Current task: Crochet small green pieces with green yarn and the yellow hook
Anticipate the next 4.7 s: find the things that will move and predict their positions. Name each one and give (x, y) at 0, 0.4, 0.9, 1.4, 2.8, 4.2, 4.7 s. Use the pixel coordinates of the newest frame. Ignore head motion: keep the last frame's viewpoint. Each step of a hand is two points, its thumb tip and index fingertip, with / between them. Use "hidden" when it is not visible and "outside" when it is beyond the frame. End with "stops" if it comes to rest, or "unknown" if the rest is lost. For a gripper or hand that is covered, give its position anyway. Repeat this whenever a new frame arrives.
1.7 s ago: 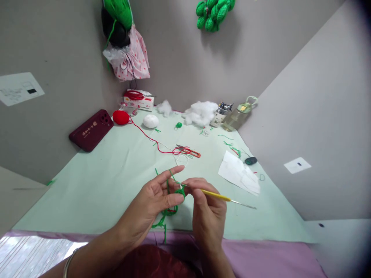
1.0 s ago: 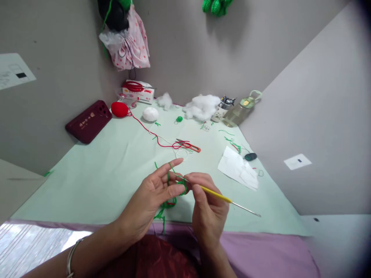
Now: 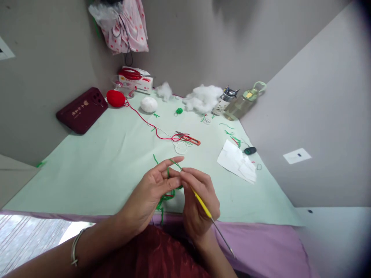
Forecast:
yellow-handled crochet hook: (202, 205) (219, 181) (230, 182) (224, 222) (218, 179) (221, 175) (227, 206)
small green crochet piece: (180, 186) (183, 183) (182, 184) (183, 181) (181, 177) (183, 181) (178, 178)
left hand: (185, 174)/(183, 158) (188, 180)/(185, 155) (186, 179)/(188, 161) (186, 178)/(186, 159) (182, 175)/(183, 160) (184, 179)/(188, 165) (181, 177)/(182, 160)
right hand: (186, 183)/(182, 175) (199, 175)/(192, 175) (212, 178)/(201, 179) (194, 196)/(187, 187) (198, 174)/(193, 173) (208, 172)/(198, 175) (199, 190)/(191, 187)

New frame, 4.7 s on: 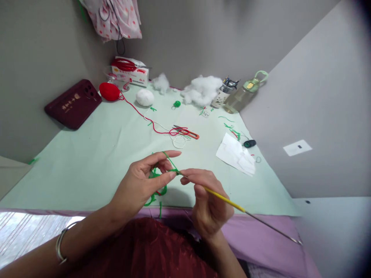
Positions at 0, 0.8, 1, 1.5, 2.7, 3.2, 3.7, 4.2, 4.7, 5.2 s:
yellow-handled crochet hook: (224, 199) (223, 186) (216, 172) (216, 176) (216, 167) (223, 190) (218, 172) (224, 172) (226, 157) (326, 151)
small green crochet piece: (174, 172) (174, 170) (178, 173) (180, 173) (177, 173) (177, 171) (179, 173) (171, 164) (211, 169) (333, 159)
loose bundle of green yarn: (158, 185) (158, 185) (158, 185) (158, 185) (158, 185) (158, 185) (158, 185) (158, 185) (158, 185) (101, 153)
left hand: (178, 170)/(179, 154) (178, 166)/(181, 155) (179, 168)/(180, 151) (183, 172)/(183, 152) (177, 166)/(180, 157) (177, 168)/(178, 153) (180, 167)/(182, 153) (178, 164)/(181, 156) (162, 154)/(164, 159) (120, 125)/(119, 127)
right hand: (196, 184)/(187, 180) (195, 174)/(186, 169) (197, 167)/(188, 167) (194, 169)/(187, 169) (204, 163)/(196, 167) (195, 178)/(186, 175) (200, 167)/(191, 167) (201, 166)/(193, 165) (222, 155)/(214, 156) (333, 161)/(339, 158)

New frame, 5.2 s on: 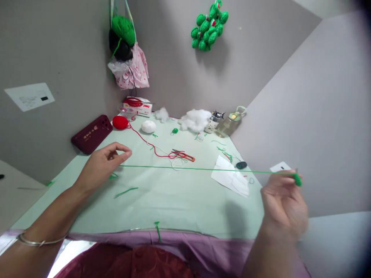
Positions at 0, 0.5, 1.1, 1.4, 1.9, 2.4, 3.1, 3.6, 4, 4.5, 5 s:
yellow-handled crochet hook: (291, 172) (215, 175) (221, 191) (216, 196) (208, 191) (206, 186) (190, 224) (204, 201) (204, 188) (209, 187) (209, 209)
small green crochet piece: (297, 179) (198, 190) (186, 189) (181, 187) (180, 186) (178, 188) (179, 190) (180, 187) (180, 189) (177, 189) (175, 188)
left hand: (132, 153)/(130, 153) (183, 159)/(176, 186) (182, 186)/(184, 182) (182, 184)/(182, 170) (182, 187)/(183, 170) (179, 186)/(181, 173) (182, 188)/(178, 168) (181, 186)/(180, 168) (181, 185)/(182, 173) (179, 187)/(180, 174) (178, 188)/(177, 170)
right hand: (296, 181)/(302, 178) (210, 173)/(203, 177) (204, 185)/(199, 185) (198, 188)/(193, 187) (194, 185)/(189, 185) (196, 183)/(189, 184) (178, 200)/(173, 193) (185, 191)/(181, 183) (192, 183)/(186, 184) (198, 186)/(190, 186) (190, 198)/(183, 193)

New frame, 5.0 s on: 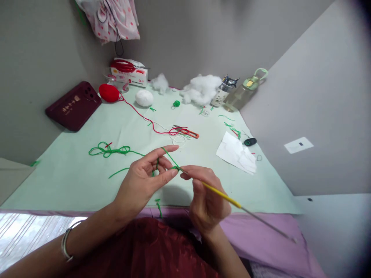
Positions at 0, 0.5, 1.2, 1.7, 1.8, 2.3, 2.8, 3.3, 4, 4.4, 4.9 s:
yellow-handled crochet hook: (220, 194) (231, 180) (228, 177) (232, 178) (223, 173) (221, 166) (224, 186) (205, 195) (124, 133) (122, 146) (122, 146)
small green crochet piece: (176, 168) (180, 171) (177, 167) (175, 165) (179, 169) (181, 171) (176, 166) (179, 172) (111, 158) (96, 150) (96, 150)
phone in maroon case: (73, 106) (73, 106) (73, 106) (73, 106) (73, 106) (73, 106) (73, 106) (73, 106) (73, 106) (67, 102) (74, 106)
left hand: (180, 168)/(178, 147) (180, 169)/(180, 148) (180, 164)/(182, 149) (180, 163)/(185, 155) (181, 165)/(184, 151) (182, 169)/(183, 153) (179, 162)/(184, 152) (182, 163)/(186, 154) (110, 144)/(104, 158) (99, 134)/(93, 129) (101, 131)/(93, 121)
right hand: (195, 180)/(186, 175) (208, 174)/(197, 171) (205, 170)/(195, 167) (203, 170)/(195, 167) (202, 167)/(194, 167) (208, 166)/(196, 166) (199, 174)/(189, 168) (192, 175)/(184, 168) (133, 107)/(122, 104) (76, 97)/(60, 93) (89, 95)/(64, 91)

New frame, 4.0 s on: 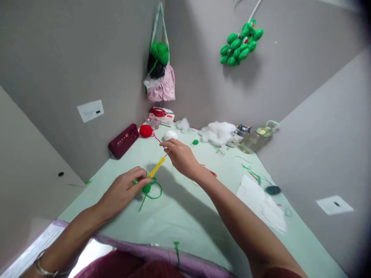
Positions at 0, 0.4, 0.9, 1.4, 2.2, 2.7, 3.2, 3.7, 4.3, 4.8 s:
yellow-handled crochet hook: (157, 167) (151, 176) (151, 176) (151, 176) (151, 176) (151, 176) (154, 177) (179, 193) (177, 174) (216, 219)
small green crochet piece: (147, 188) (134, 178) (134, 178) (134, 178) (134, 178) (134, 178) (142, 174) (162, 195) (163, 178) (193, 205)
loose bundle of green yarn: (151, 188) (151, 188) (151, 188) (151, 188) (151, 188) (151, 188) (151, 188) (166, 206) (205, 201) (191, 213)
left hand: (151, 176)/(142, 187) (139, 165)/(136, 160) (138, 162)/(136, 153) (140, 164)/(139, 156) (141, 162)/(139, 158) (134, 155)/(130, 151) (138, 159)/(135, 155) (172, 182)/(171, 186) (171, 164)/(169, 154) (200, 191)/(201, 182)
right hand: (169, 148)/(161, 145) (130, 136)/(121, 132) (137, 134)/(123, 130) (135, 141)/(123, 139) (164, 139)/(149, 136) (151, 147)/(142, 150) (160, 180)/(157, 180) (191, 195)/(187, 190) (213, 193)/(207, 197) (202, 206)/(197, 192)

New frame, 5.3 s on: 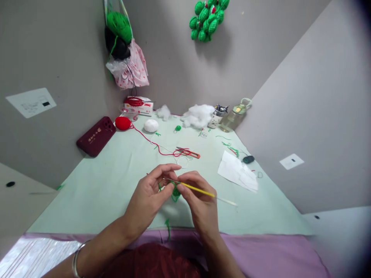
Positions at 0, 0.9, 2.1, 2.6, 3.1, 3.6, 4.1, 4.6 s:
yellow-handled crochet hook: (198, 190) (226, 181) (212, 191) (217, 182) (224, 207) (208, 219) (205, 221) (217, 198)
small green crochet piece: (176, 191) (206, 184) (189, 186) (186, 186) (184, 185) (185, 184) (185, 185) (189, 187)
loose bundle of green yarn: (172, 193) (109, 179) stops
left hand: (178, 182)/(181, 169) (166, 153)/(157, 171) (190, 185)/(189, 170) (185, 184)/(188, 171) (185, 185)/(184, 169) (186, 185)/(183, 165) (186, 185)/(186, 170) (190, 185)/(188, 167)
right hand: (176, 185)/(177, 182) (206, 175)/(210, 178) (194, 184)/(191, 182) (206, 179)/(198, 181) (199, 196)/(192, 192) (191, 195)/(184, 188) (189, 198)/(185, 189) (195, 189)/(188, 184)

